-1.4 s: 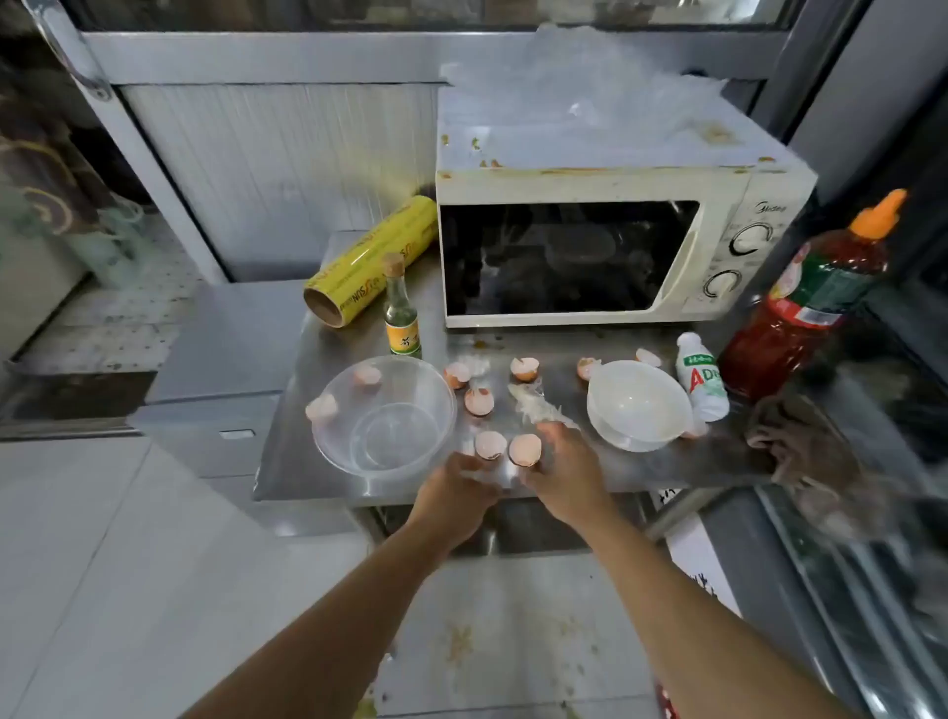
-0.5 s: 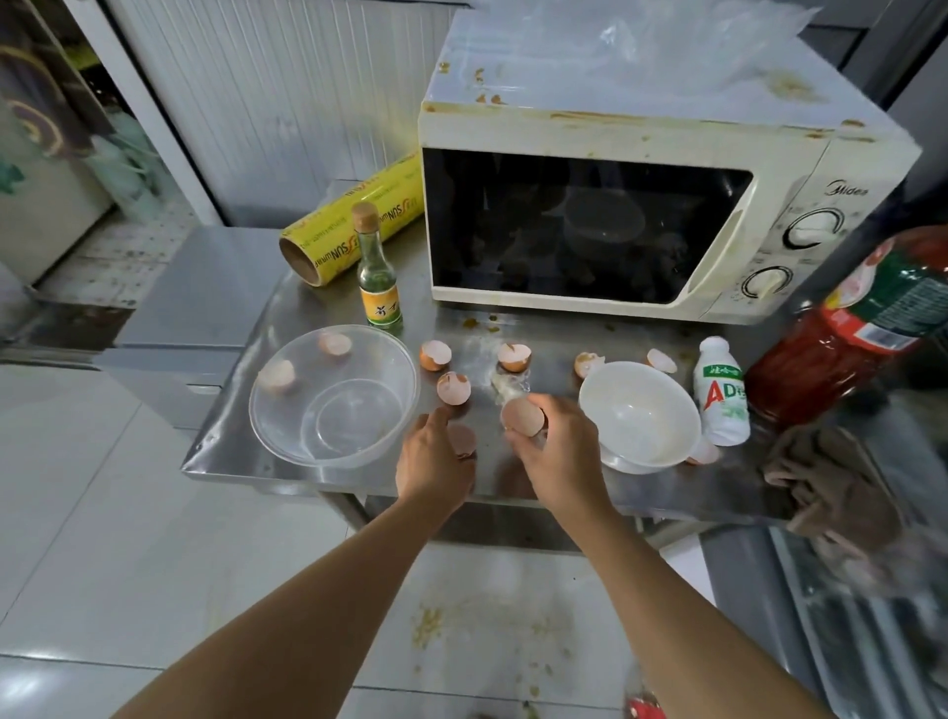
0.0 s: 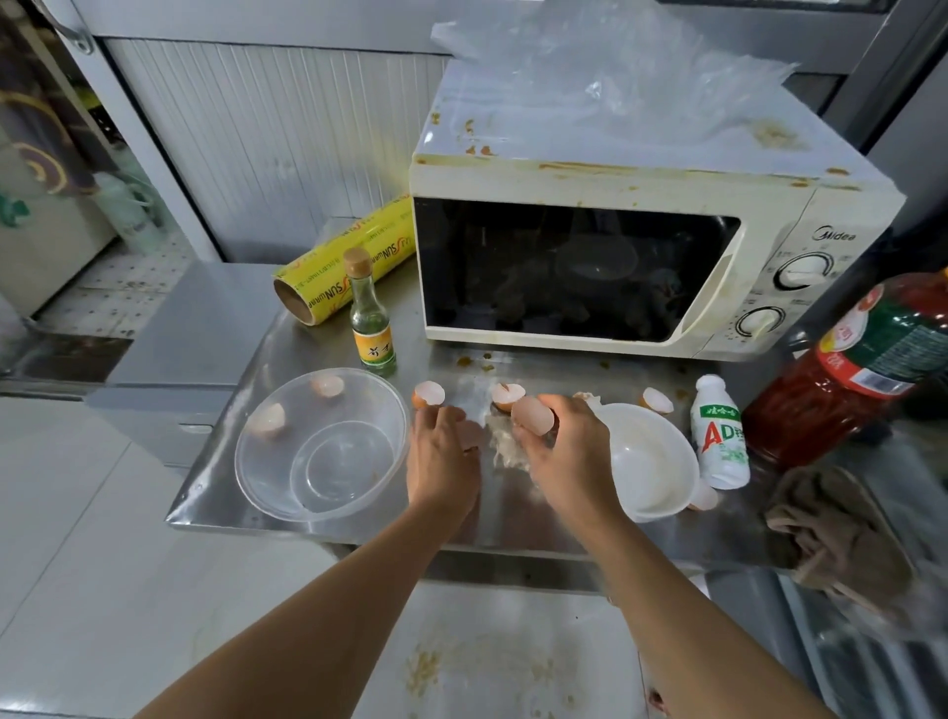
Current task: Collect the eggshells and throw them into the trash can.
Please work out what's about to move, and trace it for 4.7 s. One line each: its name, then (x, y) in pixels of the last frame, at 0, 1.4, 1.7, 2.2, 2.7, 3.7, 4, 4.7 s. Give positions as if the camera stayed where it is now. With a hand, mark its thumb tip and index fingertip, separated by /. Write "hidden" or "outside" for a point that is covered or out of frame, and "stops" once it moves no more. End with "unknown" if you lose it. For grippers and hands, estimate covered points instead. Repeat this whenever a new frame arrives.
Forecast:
eggshell half: (468, 434) (483, 406) (490, 401) (509, 394) (521, 397) hidden hidden (545, 397)
eggshell half: (532, 415) (566, 368) (574, 393) (637, 362) (646, 382) (579, 349) (564, 347) (681, 381)
left hand: (465, 440)/(459, 410) (483, 413)/(473, 382) (492, 407)/(482, 381) (515, 401)/(503, 373) (525, 405)/(516, 376) (437, 385)/(429, 372) (444, 391)/(440, 373) (551, 406)/(540, 378)
right hand: (514, 422)/(532, 399) (563, 375)/(574, 377) (570, 400)/(585, 392) (645, 359)/(650, 364) (656, 381)/(658, 385) (563, 356)/(578, 339) (548, 352)/(562, 337) (655, 396)/(673, 367)

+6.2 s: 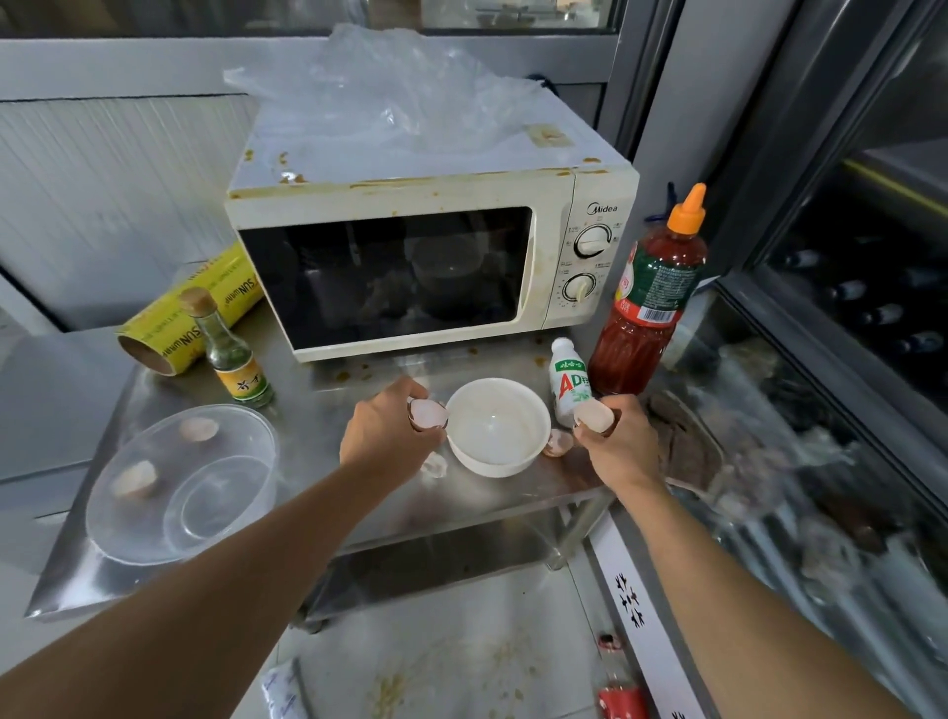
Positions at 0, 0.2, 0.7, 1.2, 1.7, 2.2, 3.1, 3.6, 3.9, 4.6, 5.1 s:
eggshell half: (427, 414) (422, 416) (423, 427) (424, 421) (416, 413) (286, 397) (20, 466) (57, 491) (75, 502) (152, 480) (83, 458)
eggshell half: (594, 415) (598, 417) (572, 428) (570, 426) (585, 391) (440, 333) (211, 379) (229, 413) (232, 417) (289, 395) (202, 378)
clear plastic bowl: (184, 483) (184, 483) (184, 483) (184, 483) (184, 483) (184, 483) (184, 483) (184, 483) (187, 487) (257, 462) (258, 464)
left hand: (444, 422)/(427, 398) (440, 426)/(422, 402) (440, 436)/(423, 412) (443, 431)/(426, 409) (436, 422)/(412, 395) (305, 404)/(282, 377) (42, 473)/(20, 459) (77, 504)/(59, 485) (100, 513)/(83, 498) (175, 490)/(157, 469) (105, 463)/(87, 452)
right hand: (577, 427)/(599, 404) (578, 426)/(599, 407) (555, 442)/(570, 416) (541, 454)/(572, 415) (554, 414)/(583, 381) (411, 368)/(436, 328) (178, 419)/(211, 376) (196, 453)/(229, 409) (195, 454)/(235, 410) (255, 433)/(289, 391) (172, 414)/(201, 372)

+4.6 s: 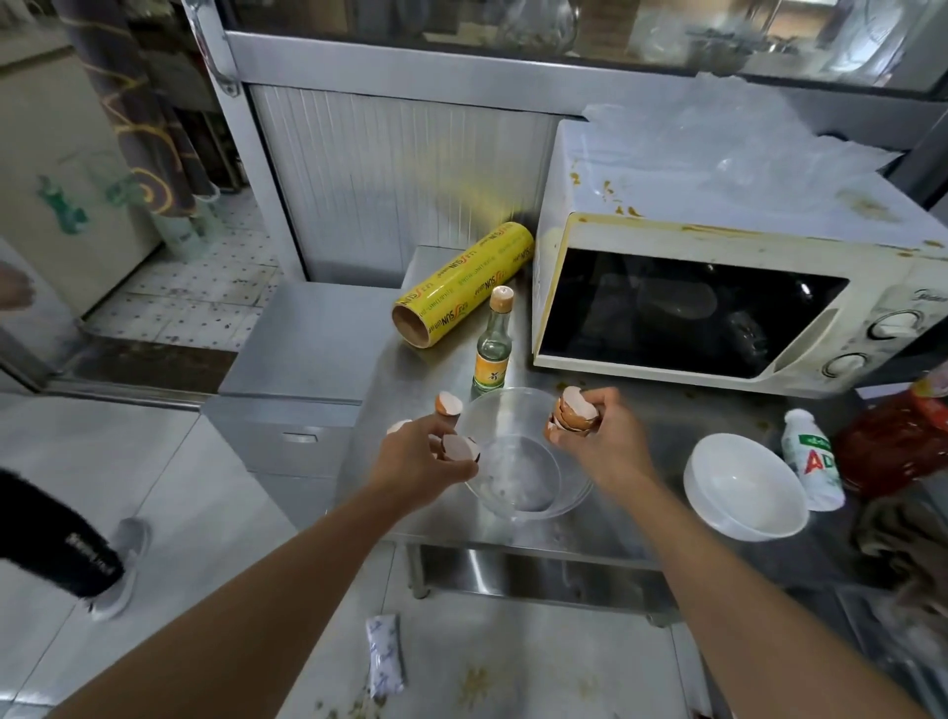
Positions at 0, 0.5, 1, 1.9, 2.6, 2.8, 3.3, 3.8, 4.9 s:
eggshell half: (459, 448) (394, 409) (406, 427) (456, 394) (441, 371) (457, 363) (534, 370) (689, 528) hidden
eggshell half: (578, 405) (511, 371) (504, 370) (541, 367) (552, 364) (580, 358) (690, 373) outside hidden
left hand: (479, 463)/(460, 438) (412, 419)/(394, 405) (418, 436)/(404, 421) (465, 403)/(453, 384) (452, 381)/(439, 361) (475, 377)/(456, 348) (559, 389)/(527, 350) (714, 573)/(690, 516) unknown
right hand: (544, 431)/(574, 401) (482, 395)/(509, 364) (474, 393)/(500, 361) (511, 387)/(538, 356) (519, 388)/(551, 354) (545, 387)/(580, 350) (635, 409)/(687, 361) (833, 661)/outside unknown

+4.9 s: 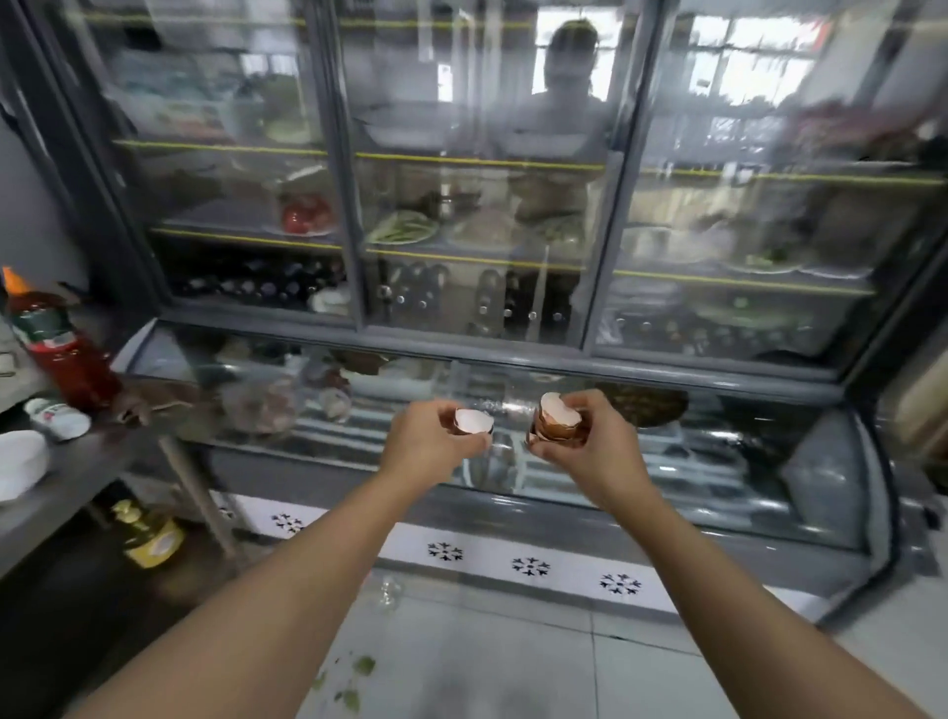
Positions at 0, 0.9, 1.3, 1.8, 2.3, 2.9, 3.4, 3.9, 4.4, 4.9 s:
eggshell half: (472, 422) outside outside outside outside outside outside (894, 451) hidden hidden
eggshell half: (558, 412) outside outside outside outside outside outside (912, 446) hidden hidden
left hand: (490, 441)/(478, 422) outside outside outside outside outside outside (909, 455)/(888, 450) (882, 481)/(850, 470) (929, 437)/(901, 430)
right hand: (529, 449)/(555, 406) outside outside outside outside outside outside (914, 454)/(906, 445) (883, 479)/(873, 464) (940, 442)/(928, 430)

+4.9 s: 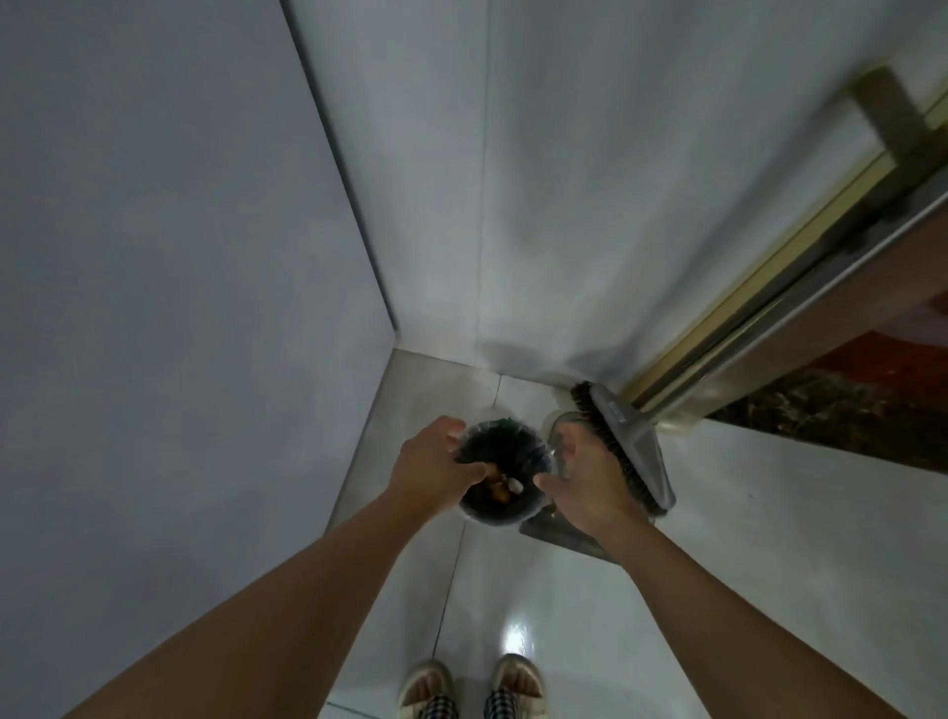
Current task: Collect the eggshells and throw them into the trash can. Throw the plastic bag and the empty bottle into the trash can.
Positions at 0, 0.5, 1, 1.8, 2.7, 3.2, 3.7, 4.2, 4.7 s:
left hand: (487, 468)/(467, 430) (461, 457)/(408, 391) outside/(371, 707) unknown
right hand: (535, 473)/(554, 426) (535, 501)/(586, 407) outside/(700, 572) unknown

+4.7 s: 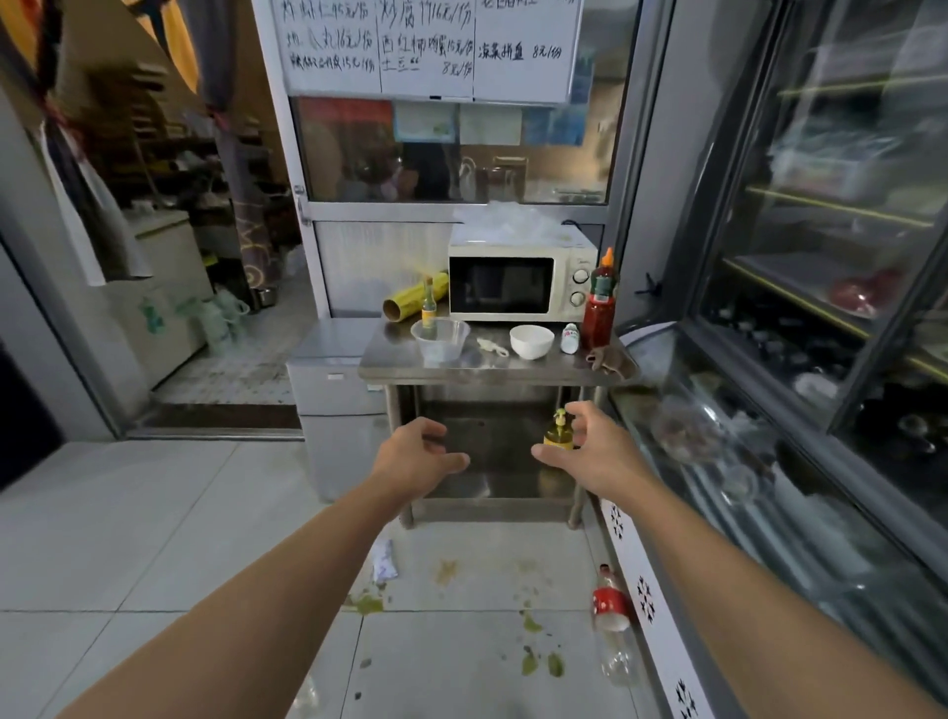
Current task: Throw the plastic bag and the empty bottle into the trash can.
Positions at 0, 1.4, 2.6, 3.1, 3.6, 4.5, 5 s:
crumpled white plastic scrap: (492, 348) (492, 348) (484, 343) (488, 299) (498, 249) (504, 212) (509, 216)
left hand: (469, 454)/(448, 430) (445, 307)/(436, 304) (458, 325)/(451, 321) (454, 293)/(449, 289) (462, 251)/(457, 247) (479, 218)/(474, 214) (479, 223)/(473, 219)
right hand: (529, 445)/(563, 403) (479, 313)/(496, 305) (487, 345)/(488, 341) (493, 303)/(494, 300) (507, 252)/(506, 250) (515, 216)/(511, 217) (523, 221)/(518, 219)

